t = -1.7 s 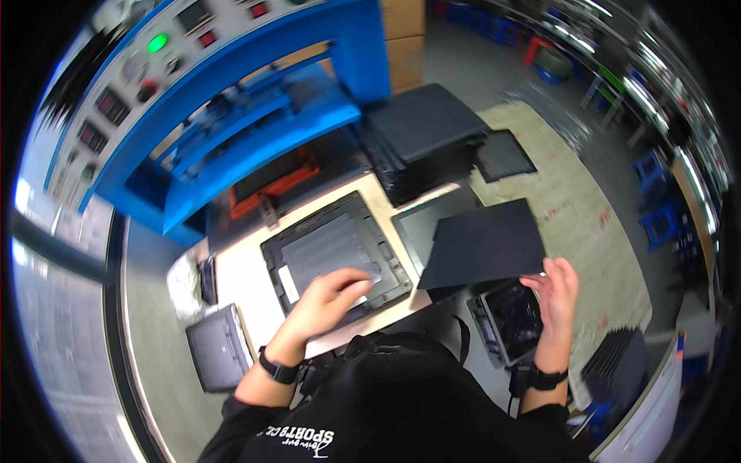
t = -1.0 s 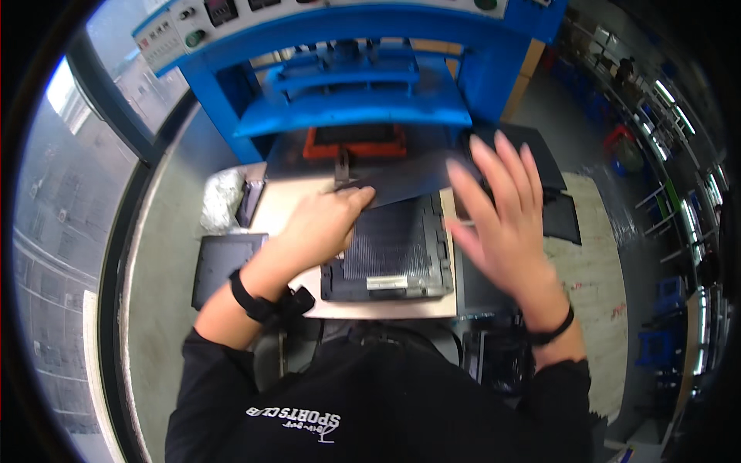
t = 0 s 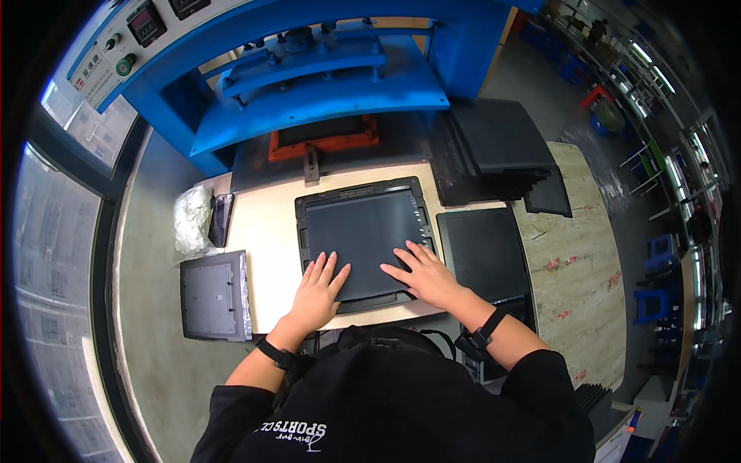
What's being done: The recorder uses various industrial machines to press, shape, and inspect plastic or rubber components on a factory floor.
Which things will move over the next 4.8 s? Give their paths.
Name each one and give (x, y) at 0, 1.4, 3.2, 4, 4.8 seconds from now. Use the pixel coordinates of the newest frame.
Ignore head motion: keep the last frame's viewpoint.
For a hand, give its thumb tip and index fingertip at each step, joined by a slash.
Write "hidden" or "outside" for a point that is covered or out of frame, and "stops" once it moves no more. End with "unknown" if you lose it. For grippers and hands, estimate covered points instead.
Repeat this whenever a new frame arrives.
thin black sheet: (365, 245) (386, 248) (542, 321) (366, 185) hidden
left hand: (335, 300)/(349, 266) (346, 259)/(343, 220) (623, 220)/(611, 147) (275, 268)/(265, 279) (233, 266)/(230, 271)
right hand: (408, 286)/(384, 265) (357, 230)/(362, 199) (558, 365)/(549, 370) (395, 209)/(369, 190) (310, 137)/(316, 130)

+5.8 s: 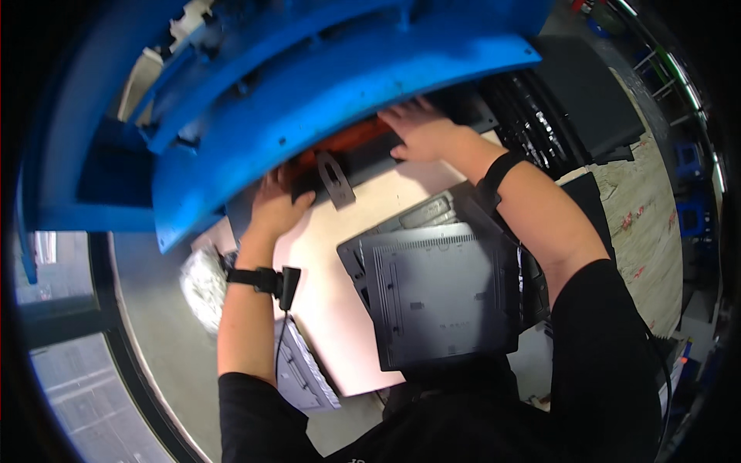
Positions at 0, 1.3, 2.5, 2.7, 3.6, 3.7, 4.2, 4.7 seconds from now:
dark grey cover panel with black border: (440, 296) (440, 296) (573, 365) (581, 415) outside outside outside outside
left hand: (311, 196)/(285, 162) (327, 265)/(316, 234) (523, 414)/(520, 373) (527, 456)/(550, 424) outside outside outside outside
right hand: (398, 152)/(384, 110) (462, 201)/(452, 165) (561, 411)/(600, 395) (556, 444)/(592, 441) outside outside outside outside

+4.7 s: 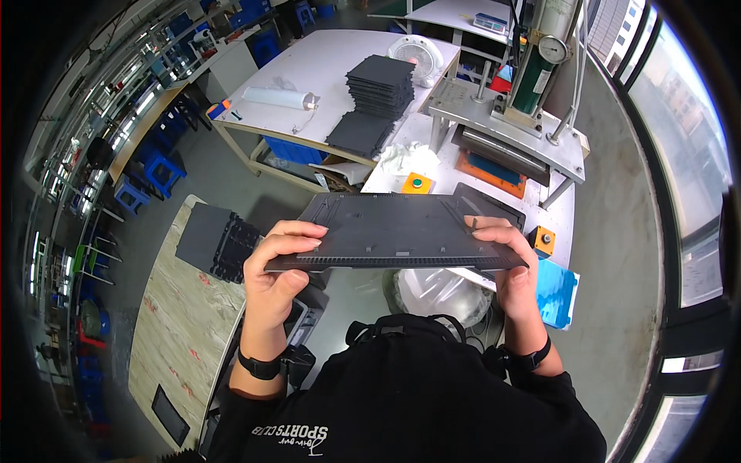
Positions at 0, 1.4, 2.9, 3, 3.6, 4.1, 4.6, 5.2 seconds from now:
dark grey cover panel with black border: (396, 230) (392, 245) (350, 225) (360, 219) (412, 238) (411, 240) (342, 217) (383, 230)
left hand: (306, 282)/(315, 244) (312, 267)/(280, 213) (352, 258)/(354, 236) (375, 266)/(378, 242) (333, 247)/(328, 231) (329, 241)/(325, 226) (356, 255)/(356, 232) (306, 237)/(299, 218)
right hand: (524, 275)/(478, 235) (485, 247)/(484, 239) (436, 283)/(441, 242) (446, 271)/(429, 244) (501, 260)/(503, 245) (501, 267)/(503, 249) (439, 267)/(442, 229) (467, 249)/(469, 231)

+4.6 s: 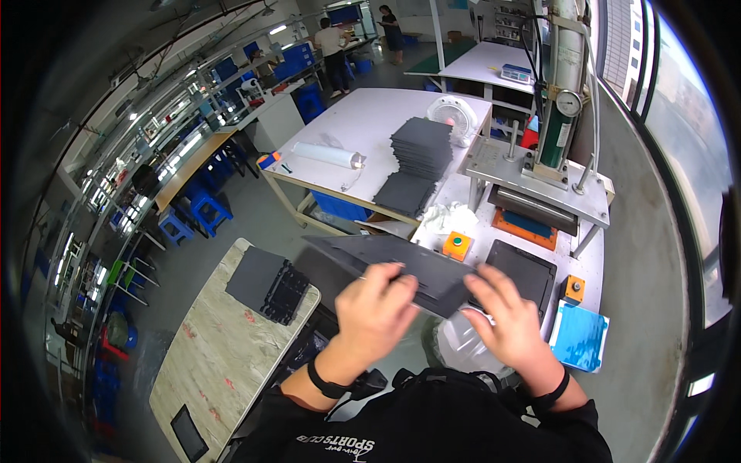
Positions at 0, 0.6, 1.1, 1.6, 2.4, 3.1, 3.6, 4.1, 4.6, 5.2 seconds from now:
dark grey cover panel with black border: (396, 269) (430, 280) (439, 283) (435, 285) (393, 289) (394, 268) (429, 262) (431, 267) (413, 267) (331, 284)
left hand: (407, 301)/(409, 280) (367, 282)/(363, 267) (374, 283)/(373, 268) (368, 284)/(365, 270) (339, 291)/(331, 276) (350, 291)/(345, 274) (355, 279)/(314, 236) (364, 289)/(351, 267) (354, 297)/(327, 257) (312, 330)/(317, 311)
right hand: (476, 312)/(479, 279) (500, 296)/(502, 280) (501, 311)/(506, 284) (499, 314)/(507, 286) (473, 300)/(470, 284) (474, 298)/(493, 256) (516, 281)/(511, 267) (518, 278)/(518, 267) (509, 277)/(507, 266) (433, 296)/(415, 279)

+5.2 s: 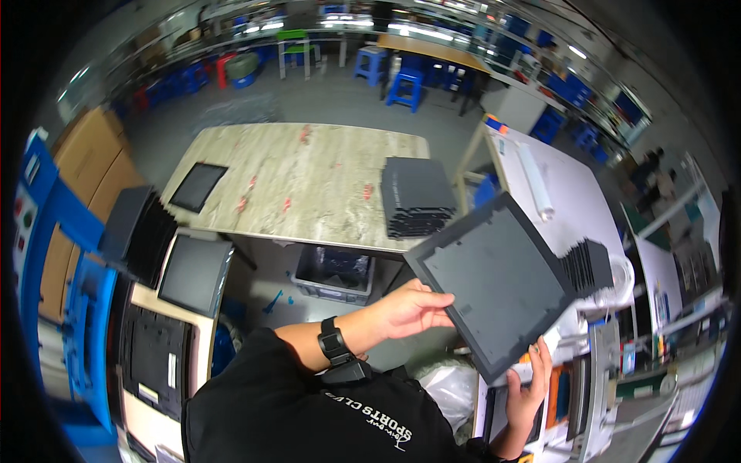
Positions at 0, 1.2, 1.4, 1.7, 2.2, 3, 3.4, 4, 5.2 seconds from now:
dark grey cover panel with black border: (494, 284) (652, 414) (649, 450) outside outside (168, 367) (228, 329) (207, 324) (114, 113)
left hand: (449, 293)/(465, 285) (402, 301)/(436, 301) (371, 317)/(415, 324) (299, 318)/(351, 336) (189, 285)/(222, 300) (159, 304)/(185, 310) (153, 306)/(183, 315) (151, 305)/(177, 314) (122, 318)/(131, 319)
right hand: (516, 373)/(529, 352) (511, 395)/(506, 373) (520, 391)/(504, 384) (519, 377)/(483, 387) (409, 353)/(361, 363) (340, 341)/(306, 354) (371, 348)/(319, 349) (347, 322)/(299, 340) (241, 174)/(239, 175)

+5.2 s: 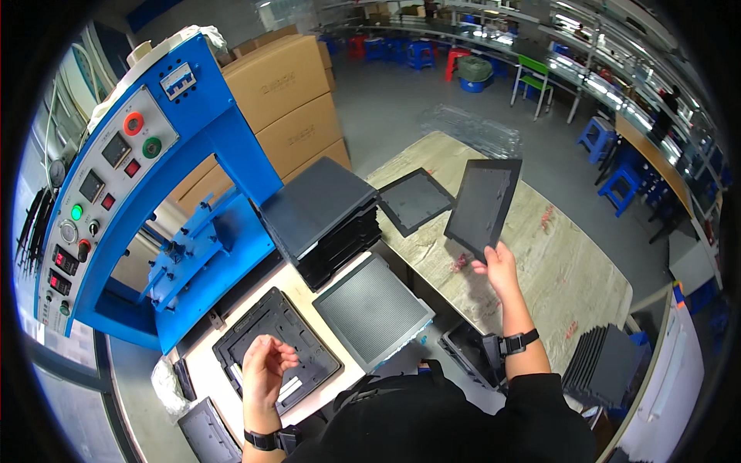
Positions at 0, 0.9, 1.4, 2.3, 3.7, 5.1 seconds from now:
dark grey cover panel with black border: (483, 208) (443, 155) (443, 160) (413, 192) stops
left hand: (265, 338)/(277, 344) (302, 343)/(312, 347) (310, 339)/(319, 346) (278, 409)/(289, 410) outside outside
right hand: (486, 247)/(481, 243) (481, 182)/(479, 178) (455, 182)/(455, 181) (415, 229)/(419, 220) outside outside

